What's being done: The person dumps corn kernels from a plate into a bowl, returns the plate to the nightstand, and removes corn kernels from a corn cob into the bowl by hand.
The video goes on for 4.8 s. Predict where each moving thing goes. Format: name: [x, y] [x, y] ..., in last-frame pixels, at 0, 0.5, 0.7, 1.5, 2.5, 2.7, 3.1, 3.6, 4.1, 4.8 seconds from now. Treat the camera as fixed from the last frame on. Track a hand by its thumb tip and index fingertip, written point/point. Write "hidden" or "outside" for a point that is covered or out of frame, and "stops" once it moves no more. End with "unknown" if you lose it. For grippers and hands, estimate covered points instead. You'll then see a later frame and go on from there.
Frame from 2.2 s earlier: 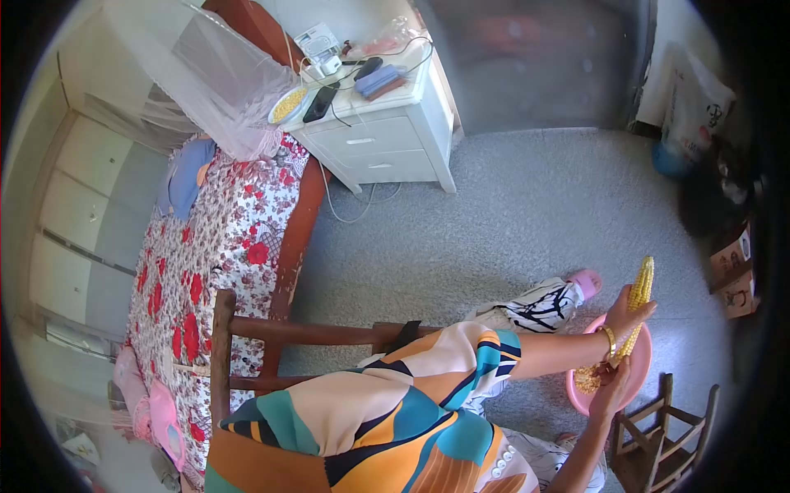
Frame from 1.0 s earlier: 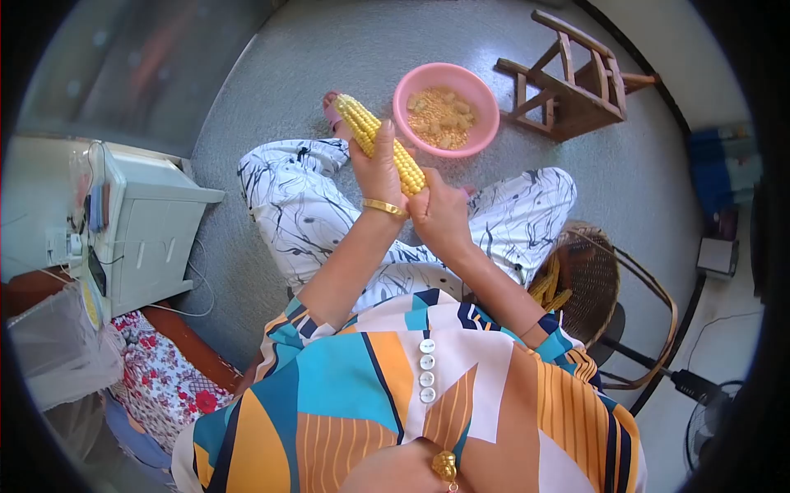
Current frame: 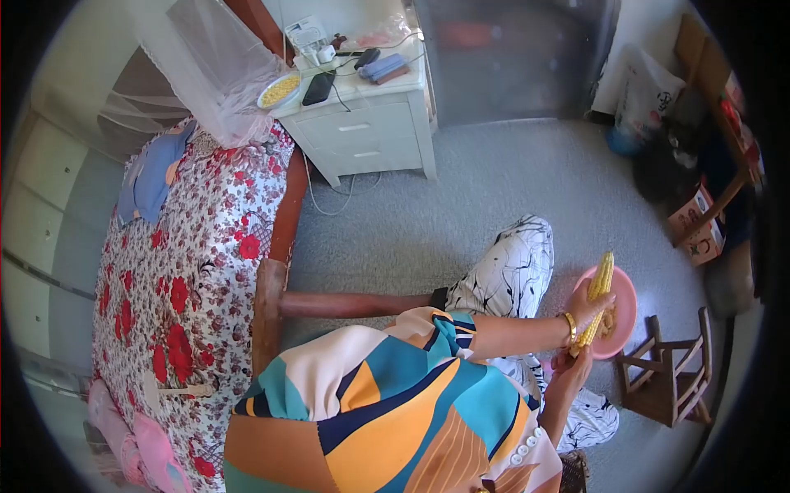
yellow corn cob: [594, 302] [595, 302] [598, 298] [591, 306] [600, 298] [606, 310] [608, 296] [588, 229] [553, 201] [603, 244]
white plate of corn kernels: [279, 91] [279, 91] [279, 91] [279, 91] [279, 91] [279, 91] [279, 91] [280, 91] [279, 94] [372, 68]
left hand: [613, 293]/[602, 285] [602, 279]/[606, 286] [591, 266]/[609, 292] [597, 267]/[608, 294] [591, 277]/[602, 309] [599, 296]/[604, 327] [469, 95]/[480, 108] [281, 106]/[287, 111] [277, 104]/[273, 108] [338, 81]/[345, 74]
right hand: [589, 345]/[578, 342] [585, 348]/[588, 335] [580, 344]/[589, 330] [591, 350]/[588, 343] [595, 346]/[582, 335] [589, 349]/[578, 338] [596, 341]/[583, 332] [587, 272]/[572, 272] [554, 229]/[547, 233] [609, 284]/[594, 280]

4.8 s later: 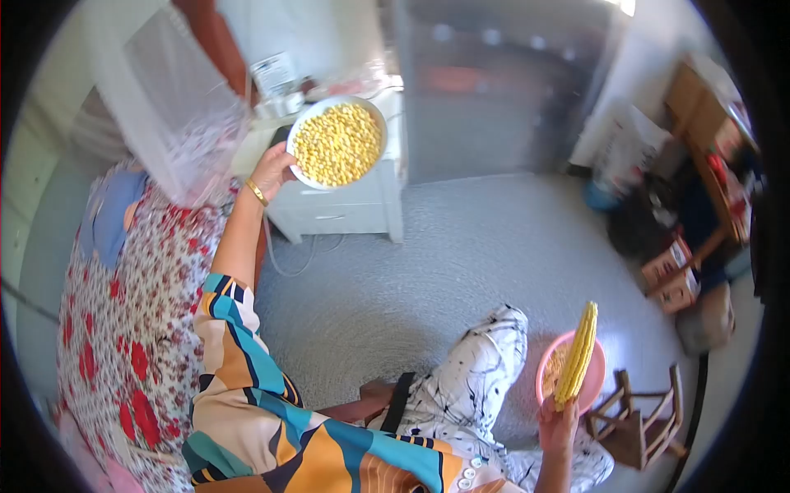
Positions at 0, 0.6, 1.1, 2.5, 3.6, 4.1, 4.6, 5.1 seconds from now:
yellow corn cob: [576, 355] [643, 426] [619, 435] [587, 362] [594, 379] [608, 395] [616, 354] [629, 346]
white plate of corn kernels: [337, 143] [627, 334] [632, 382] [216, 171] [269, 161] [269, 161] [269, 161] hidden
left hand: [297, 157]/[305, 146] [588, 312]/[591, 305] [591, 361]/[593, 355] [214, 188]/[207, 190] [488, 302]/[491, 290] [620, 377]/[615, 383] [633, 339]/[621, 344] [640, 323]/[632, 341]
right hand: [576, 397]/[562, 389] [629, 455]/[619, 447] [608, 460]/[599, 455] [594, 394]/[580, 393] [591, 410]/[579, 406] [605, 423]/[591, 419] [613, 393]/[608, 393] [626, 372]/[613, 372]

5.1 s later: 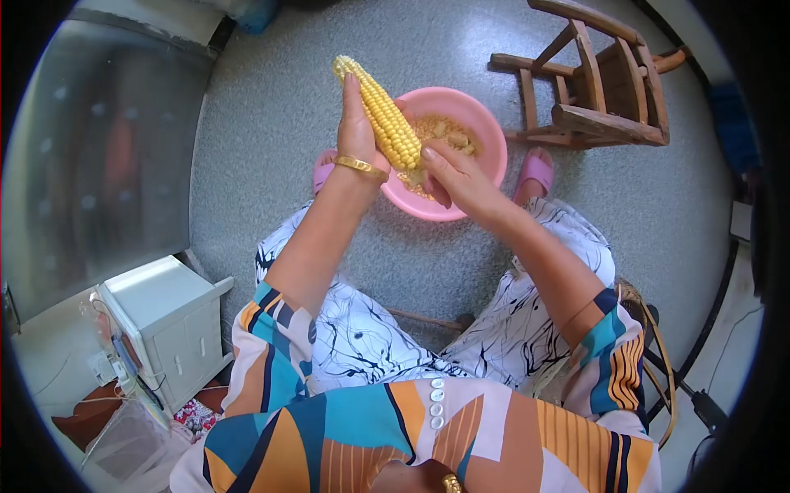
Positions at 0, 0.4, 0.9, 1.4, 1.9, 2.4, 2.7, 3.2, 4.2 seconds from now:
yellow corn cob: [380, 116] [378, 113] [391, 110] [383, 105] [400, 108] [387, 110] stops
left hand: [343, 77]/[385, 93] [340, 73]/[379, 88] [362, 73]/[391, 92] [347, 65]/[383, 81] [378, 67]/[402, 89] [348, 67]/[382, 81] [353, 73]/[384, 85] [349, 76]/[373, 87] [357, 78]/[392, 96]
right hand: [426, 152]/[414, 168] [418, 158]/[408, 167] [430, 162]/[428, 154] [426, 158]/[419, 165] [431, 169]/[428, 177] [425, 147]/[419, 173] [424, 163]/[415, 178] [423, 178]/[423, 178] [434, 163]/[442, 160]

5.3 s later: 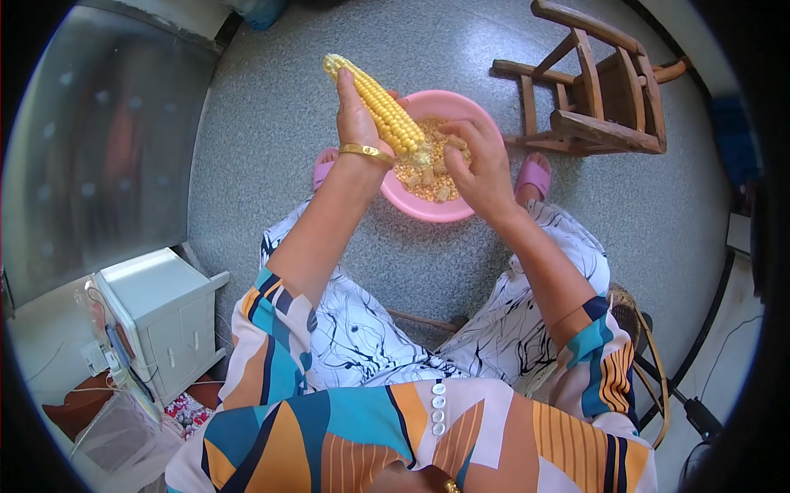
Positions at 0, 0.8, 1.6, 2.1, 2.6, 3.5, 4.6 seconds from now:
yellow corn cob: [378, 108] [384, 109] [379, 109] [384, 104] [387, 103] [401, 104] [391, 103]
left hand: [337, 71]/[378, 86] [352, 76]/[382, 90] [336, 72]/[378, 85] [346, 66]/[385, 80] [349, 64]/[387, 78] [381, 69]/[407, 84] [358, 68]/[393, 83]
right hand: [451, 141]/[450, 130] [427, 161]/[440, 161] [437, 144]/[431, 149] [436, 143]/[424, 144] [426, 151]/[416, 141] [433, 160]/[433, 160] [433, 159]/[432, 161]

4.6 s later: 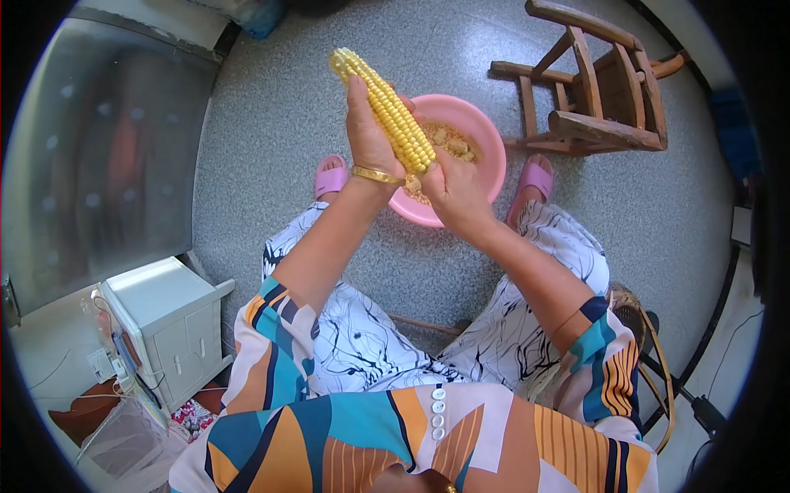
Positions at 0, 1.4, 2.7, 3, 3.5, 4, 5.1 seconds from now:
yellow corn cob: [385, 112] [367, 180] [376, 328] [379, 327] [389, 303] [381, 302] [381, 300]
pink plastic bowl: [441, 160] [441, 160] [436, 251] [437, 267] stops
left hand: [350, 79]/[387, 92] [346, 149]/[355, 153] [333, 306]/[371, 300] [338, 313]/[375, 298] [361, 294]/[397, 276] [362, 298]/[387, 266] [368, 302]/[386, 272]
right hand: [429, 166]/[428, 168] [451, 162]/[461, 143] [420, 284]/[417, 271] [438, 340]/[418, 338] [421, 327]/[411, 326] [410, 335]/[413, 325] [412, 328]/[422, 322]

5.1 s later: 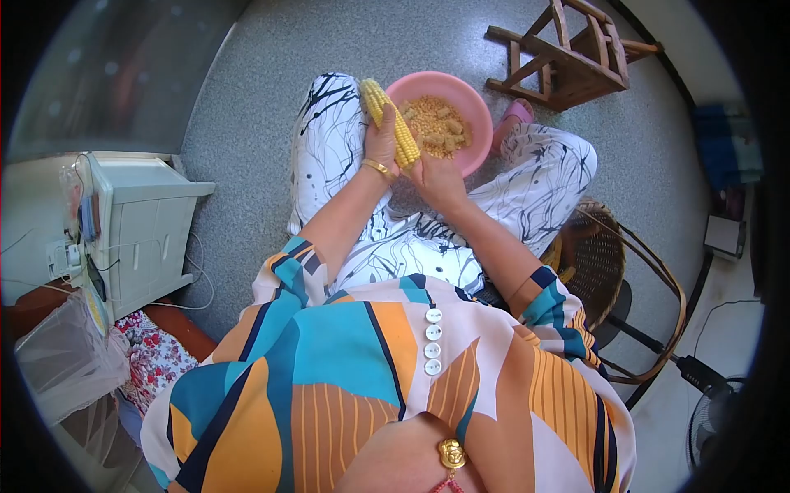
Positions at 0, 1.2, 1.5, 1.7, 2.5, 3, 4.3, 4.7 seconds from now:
right hand: [414, 162]/[422, 166] [449, 137]/[457, 124] [421, 155]/[420, 142] [420, 158]/[421, 138] [425, 163]/[431, 153] [435, 151]/[438, 151] [422, 159]/[422, 152] [423, 161]/[423, 151]

